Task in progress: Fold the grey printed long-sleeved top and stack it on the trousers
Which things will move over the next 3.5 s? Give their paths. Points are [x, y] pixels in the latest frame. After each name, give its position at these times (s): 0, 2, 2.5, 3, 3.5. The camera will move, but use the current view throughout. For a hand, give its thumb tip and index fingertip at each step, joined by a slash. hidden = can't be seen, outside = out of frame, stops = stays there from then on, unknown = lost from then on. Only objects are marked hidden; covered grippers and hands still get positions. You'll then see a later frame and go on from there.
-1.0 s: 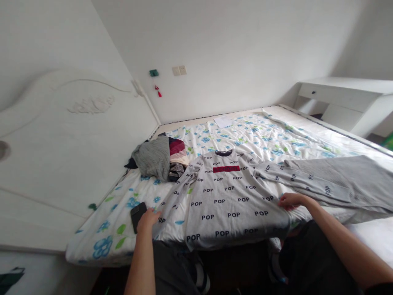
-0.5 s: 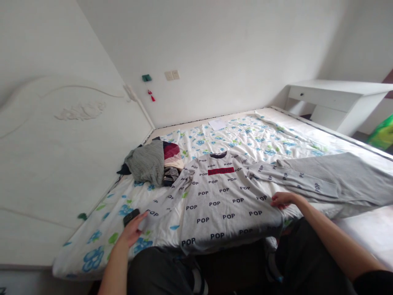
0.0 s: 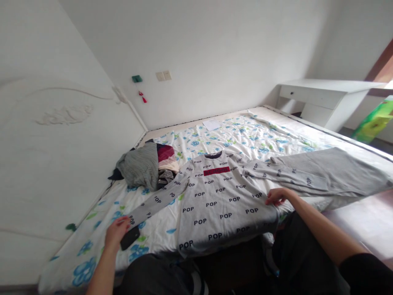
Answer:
right hand: [264, 207]/[271, 203] [311, 156]/[309, 157] [266, 206]/[271, 201] [276, 213]/[278, 205] [256, 176]/[258, 175]

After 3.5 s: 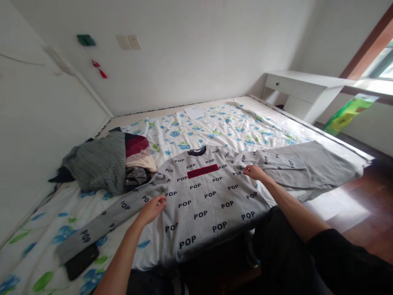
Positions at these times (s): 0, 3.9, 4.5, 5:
left hand: [169, 202]/[166, 202] [167, 204]/[162, 206] [175, 196]/[175, 190] [176, 198]/[174, 189]
right hand: [243, 172]/[244, 172] [249, 188]/[255, 187] [248, 169]/[250, 169] [279, 165]/[284, 163]

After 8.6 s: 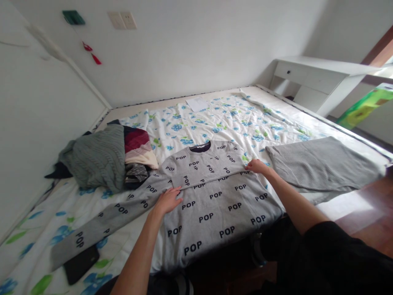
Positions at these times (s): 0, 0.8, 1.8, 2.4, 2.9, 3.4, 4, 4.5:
right hand: [247, 168]/[248, 171] [233, 147]/[238, 151] [230, 147]/[235, 146] [240, 140]/[241, 144] [234, 150]/[238, 151] [240, 161]/[241, 159] [254, 174]/[254, 169] [250, 169]/[248, 165]

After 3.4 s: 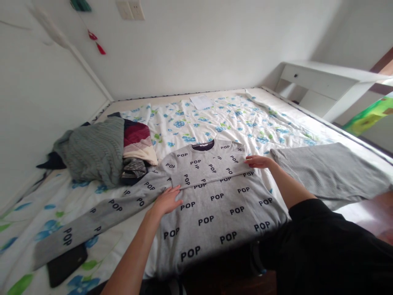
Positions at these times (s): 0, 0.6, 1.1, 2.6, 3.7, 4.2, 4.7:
right hand: [244, 162]/[245, 160] [257, 177]/[258, 172] [253, 171]/[251, 167] [250, 170]/[252, 172] [251, 165]/[251, 168] [248, 164]/[249, 167] [245, 166]/[248, 167]

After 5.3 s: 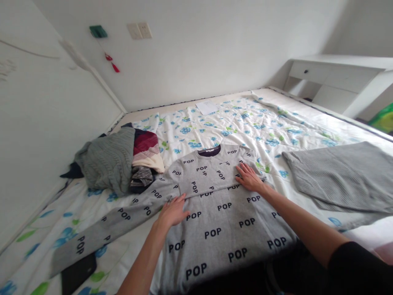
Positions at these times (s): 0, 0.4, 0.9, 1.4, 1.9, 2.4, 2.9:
left hand: [188, 212]/[189, 202] [186, 213]/[188, 204] [195, 203]/[192, 188] [194, 204]/[188, 190] stops
right hand: [238, 176]/[237, 165] [238, 172]/[241, 162] [195, 195]/[191, 185] [240, 161]/[244, 154] [228, 158]/[230, 152] [232, 151]/[237, 145] [222, 162]/[223, 155]

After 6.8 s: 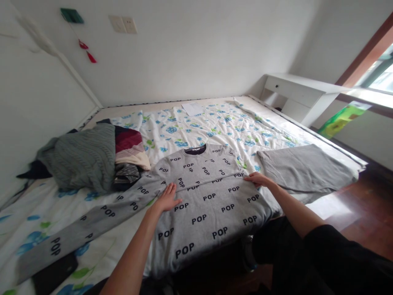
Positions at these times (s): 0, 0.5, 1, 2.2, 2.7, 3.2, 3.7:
grey POP-print long-sleeved top: [207, 198] [206, 198] hidden [209, 207] [207, 201] stops
left hand: [180, 199]/[175, 185] [180, 200]/[175, 186] [167, 219]/[167, 209] [149, 188]/[150, 170] [168, 203]/[172, 195] [170, 192]/[169, 187] [159, 197]/[161, 195]
right hand: [241, 180]/[248, 180] [254, 204]/[257, 200] unknown

